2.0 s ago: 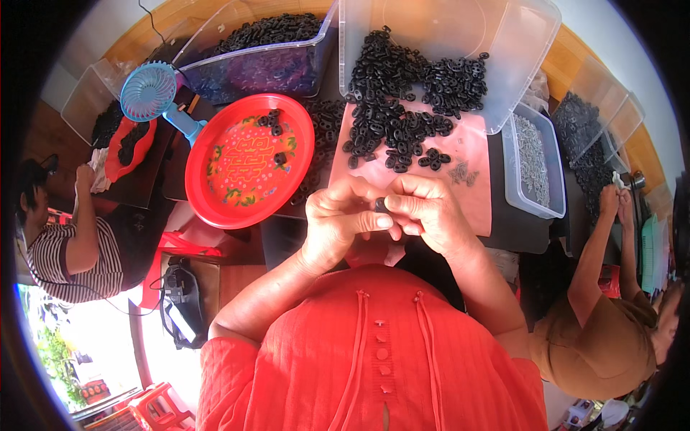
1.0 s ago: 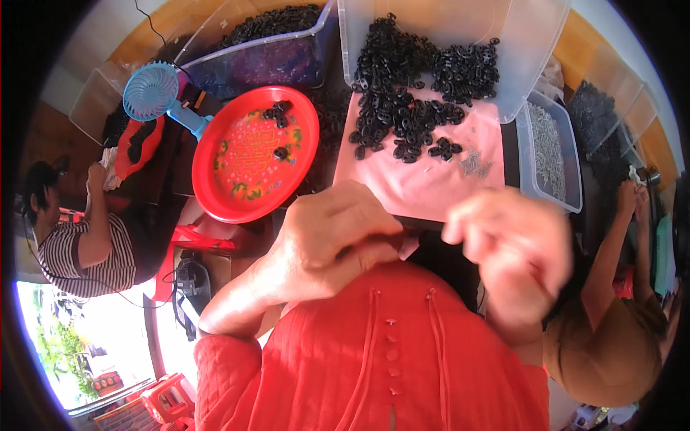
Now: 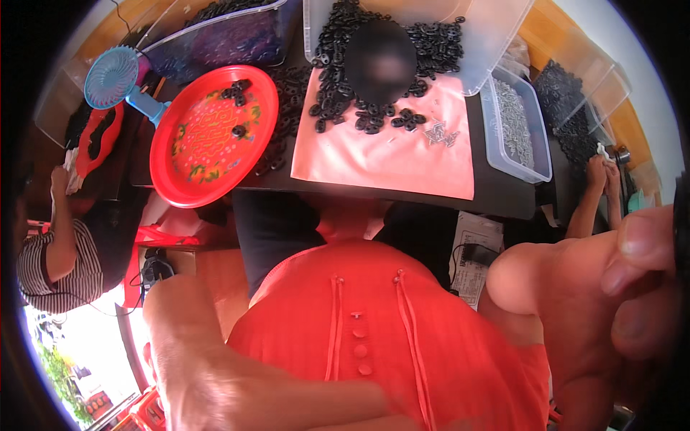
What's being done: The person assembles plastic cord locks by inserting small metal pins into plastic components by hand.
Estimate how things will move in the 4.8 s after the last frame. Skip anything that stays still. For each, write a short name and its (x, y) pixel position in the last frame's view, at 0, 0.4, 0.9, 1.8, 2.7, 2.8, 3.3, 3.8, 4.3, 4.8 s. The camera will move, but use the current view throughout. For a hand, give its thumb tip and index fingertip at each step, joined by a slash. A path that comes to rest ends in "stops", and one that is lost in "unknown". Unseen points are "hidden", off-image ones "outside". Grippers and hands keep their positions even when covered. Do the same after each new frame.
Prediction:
left hand: outside outside outside (291, 422)/(304, 401) (328, 279)/(320, 262) (323, 250)/(307, 240) (371, 149)/(376, 142) (378, 150)/(380, 148) (385, 145)/(385, 143) (381, 167)/(384, 168)
right hand: (584, 280)/(572, 218) (585, 335)/(588, 280) (583, 346)/(595, 293) (625, 312)/(630, 292) (507, 195)/(535, 179) (492, 170)/(513, 160) (434, 145)/(443, 147) (427, 157)/(433, 160) (425, 153)/(433, 154) (395, 170)/(402, 166)

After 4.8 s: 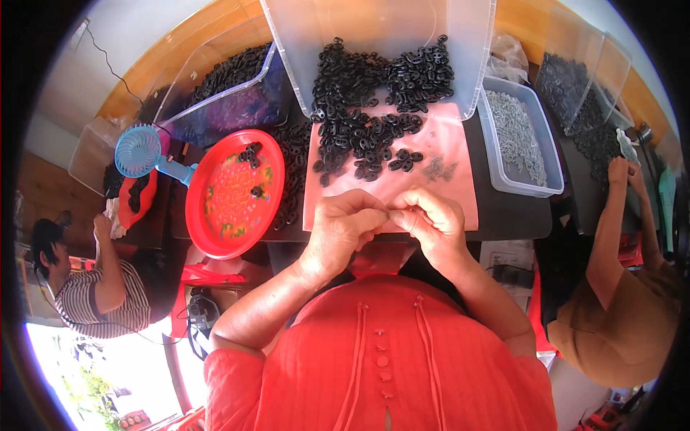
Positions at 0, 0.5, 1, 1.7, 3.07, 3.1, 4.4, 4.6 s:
left hand: (379, 213)/(384, 213) (323, 399)/(298, 398) outside (328, 202)/(328, 186) (348, 163)/(356, 153) (351, 162)/(360, 152) (356, 160)/(357, 155) (362, 162)/(361, 157)
right hand: (393, 213)/(399, 209) (415, 199)/(417, 199) (413, 201)/(414, 202) (411, 205)/(412, 204) (402, 211)/(405, 209) stops

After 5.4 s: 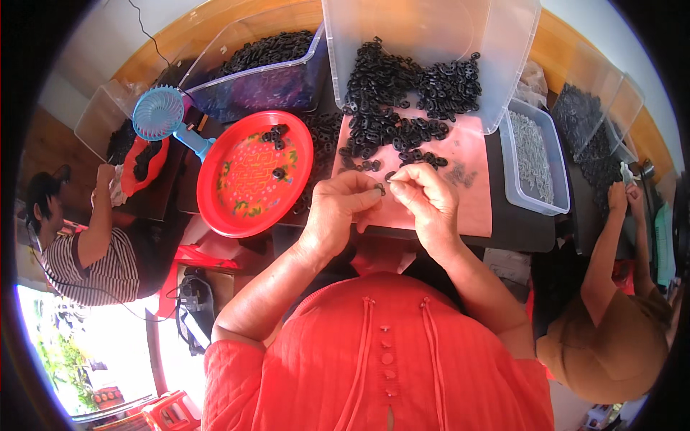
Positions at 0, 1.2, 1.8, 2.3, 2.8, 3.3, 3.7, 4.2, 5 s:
black plastic cord lock plunger: (379, 189) (378, 197) (376, 198) (367, 197) (366, 189) (373, 185) (374, 186) (385, 204) (389, 217)
black oval cord lock housing: (390, 176) (390, 176) (390, 176) (395, 176) (387, 179) (390, 177) (380, 184) (389, 202) (394, 215)
small metal spring pin: (388, 183) (382, 200) (382, 199) (375, 198) (372, 193) hidden hidden hidden hidden
left hand: (376, 189)/(376, 192) (375, 199)/(376, 200) (375, 205)/(373, 204) (365, 201)/(365, 202) (365, 190)/(365, 194) (371, 186)/(374, 190) (374, 188)/(374, 192) (391, 215)/(388, 188) (401, 231)/(399, 207)
right hand: (395, 184)/(397, 186) (389, 197)/(397, 194) (392, 196)/(399, 195) (406, 175)/(402, 169) (391, 181)/(396, 175) (394, 179)/(395, 170) (384, 186)/(384, 179) (399, 197)/(401, 186) (403, 206)/(402, 218)

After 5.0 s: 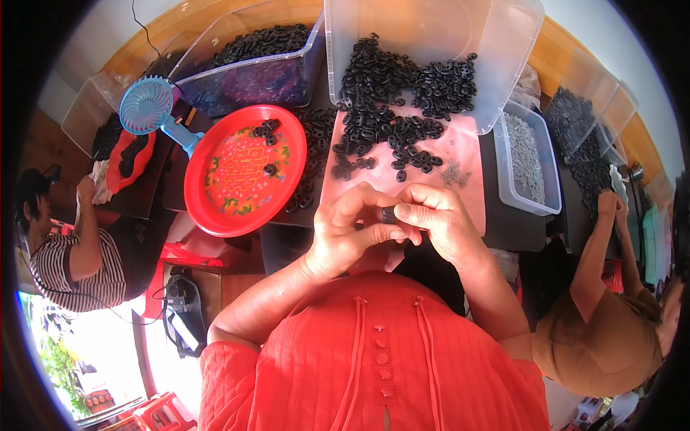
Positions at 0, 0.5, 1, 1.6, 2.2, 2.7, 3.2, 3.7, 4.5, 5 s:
black plastic cord lock plunger: (385, 215) (376, 216) (373, 223) (388, 220) (380, 219) (385, 207) (382, 201) (380, 196) (384, 198) (386, 201)
black oval cord lock housing: (389, 214) (381, 215) (376, 222) (392, 219) (383, 218) (388, 205) (390, 201) (399, 192) (391, 192) (391, 191)
left hand: (396, 230)/(395, 206) (388, 228)/(379, 211) (388, 240)/(377, 221) (399, 233)/(400, 214) (386, 233)/(385, 215) (388, 224)/(383, 211) (375, 206)/(378, 207) (374, 199)/(374, 201) (378, 202)/(379, 202) (381, 204)/(383, 203)
right hand: (398, 205)/(397, 217) (391, 206)/(391, 220) (388, 211)/(387, 227) (404, 206)/(404, 222) (394, 207)/(392, 222) (396, 201)/(397, 212) (394, 201)/(395, 207) (403, 192)/(404, 201) (398, 195)/(402, 195) (398, 198)/(403, 197)

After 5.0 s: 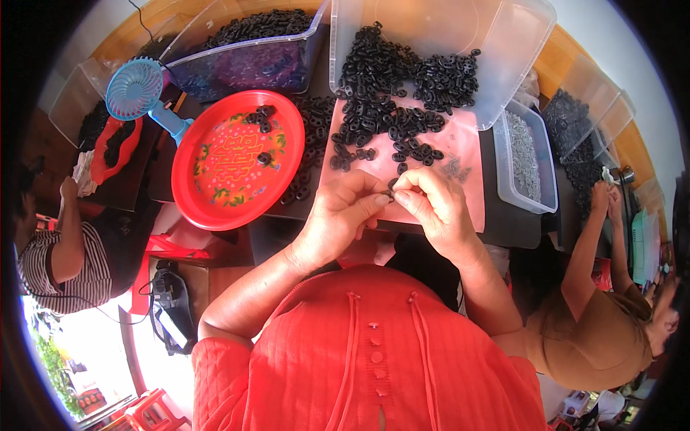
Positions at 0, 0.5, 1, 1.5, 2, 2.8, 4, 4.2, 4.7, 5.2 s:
black plastic cord lock plunger: (387, 194) (381, 202) (370, 181) (371, 180) (373, 179) (374, 181) (376, 183) (377, 183) (375, 180) (373, 195)
black oval cord lock housing: (394, 184) (393, 185) (393, 185) (395, 187) (393, 174) (388, 177) (384, 184) (387, 180) (380, 179) (377, 195)
left hand: (382, 197)/(384, 197) (378, 203)/(379, 203) (366, 182)/(367, 186) (369, 181)/(369, 187) (371, 182)/(370, 186) (372, 183)/(371, 189) (374, 186)/(372, 193) (374, 185)/(373, 192) (374, 185)/(373, 187) (382, 207)/(377, 184)
right hand: (400, 192)/(405, 191) (391, 202)/(400, 203) (422, 169)/(425, 165) (402, 185)/(409, 180) (396, 172)/(403, 177) (391, 173)/(397, 180) (387, 179)/(394, 188) (390, 174)/(394, 183) (384, 175)/(388, 181) (386, 188)/(388, 196)

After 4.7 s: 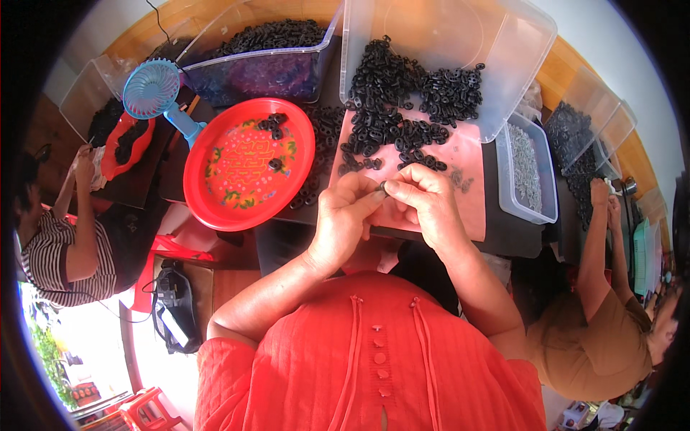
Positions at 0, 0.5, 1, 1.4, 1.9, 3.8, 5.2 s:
black plastic cord lock plunger: (381, 189) (378, 203) (385, 210) hidden hidden hidden hidden
black oval cord lock housing: (385, 187) (382, 202) (389, 209) (387, 209) (384, 215) (262, 122) (262, 122)
left hand: (380, 193)/(379, 195) (387, 214)/(382, 192) (394, 226)/(386, 200) (394, 225)/(385, 201) (396, 229)/(386, 206) (419, 181)/(429, 174) (405, 171)/(405, 168)
right hand: (389, 184)/(393, 190) (391, 196)/(393, 204) (397, 199)/(397, 210) (394, 203)/(393, 213) (393, 206)/(399, 220) (461, 195)/(454, 202) (460, 199)/(455, 205)

